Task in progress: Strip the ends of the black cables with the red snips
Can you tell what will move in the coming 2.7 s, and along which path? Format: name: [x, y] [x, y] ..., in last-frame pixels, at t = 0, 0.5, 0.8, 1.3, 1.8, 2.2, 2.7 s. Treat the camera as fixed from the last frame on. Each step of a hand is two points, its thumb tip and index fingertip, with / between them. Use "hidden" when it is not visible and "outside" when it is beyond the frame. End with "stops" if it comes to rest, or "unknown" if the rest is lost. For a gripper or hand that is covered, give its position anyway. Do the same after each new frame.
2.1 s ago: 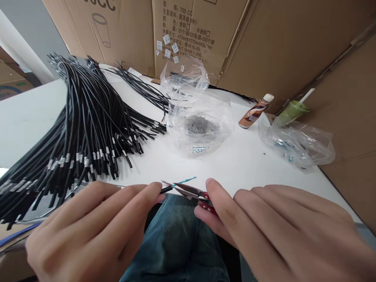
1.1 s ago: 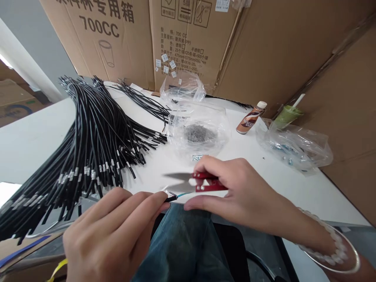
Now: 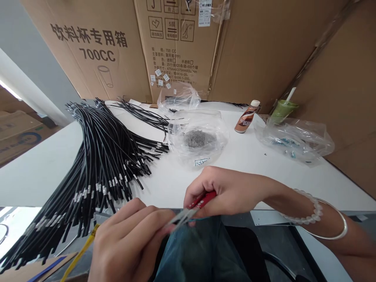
red snips: [194, 208] [196, 237] [193, 251] [187, 252] [193, 250] [186, 198] [211, 212]
black cable with stripped ends: [176, 214] [181, 216] [181, 219] [178, 218] [179, 223] [179, 237] [166, 218]
left hand: [166, 219]/[174, 226] [169, 215]/[176, 222] [168, 217]/[177, 223] [165, 217]/[175, 222] [170, 219]/[174, 225] [169, 235]/[175, 237] [159, 215]/[167, 223]
right hand: [188, 220]/[189, 227] [202, 215]/[211, 221] [225, 217]/[222, 236] [204, 223]/[219, 239] [202, 222]/[207, 229] [190, 244]/[196, 238] [186, 235]/[174, 214]

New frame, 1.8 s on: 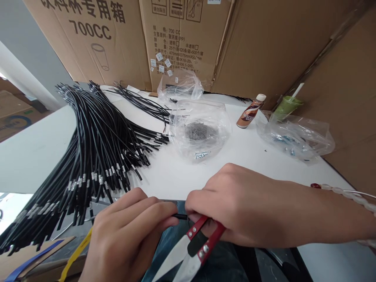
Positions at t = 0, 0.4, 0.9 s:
red snips: [195, 244] [189, 191] [217, 207]
black cable with stripped ends: [181, 217] [181, 232] [168, 212]
left hand: [171, 212]/[175, 219] [171, 229]/[177, 232] [160, 209]/[168, 217]
right hand: [204, 216]/[210, 223] [193, 240]/[200, 234] [189, 230]/[178, 209]

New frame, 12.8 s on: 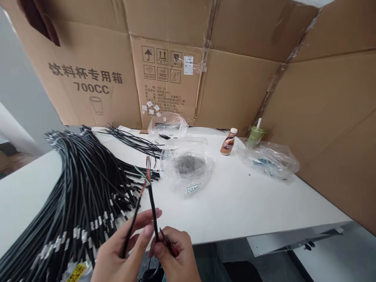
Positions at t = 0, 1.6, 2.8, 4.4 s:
red snips: [168, 244] [186, 175] [206, 162] [186, 258]
black cable with stripped ends: [154, 213] [157, 224] [164, 215] [166, 222]
left hand: [155, 222]/[153, 215] [161, 237]/[157, 260] [162, 227]/[157, 253] [166, 232]/[161, 259]
right hand: [152, 243]/[147, 257] [161, 182]/[162, 193] [197, 158]/[183, 170] [179, 238]/[157, 227]

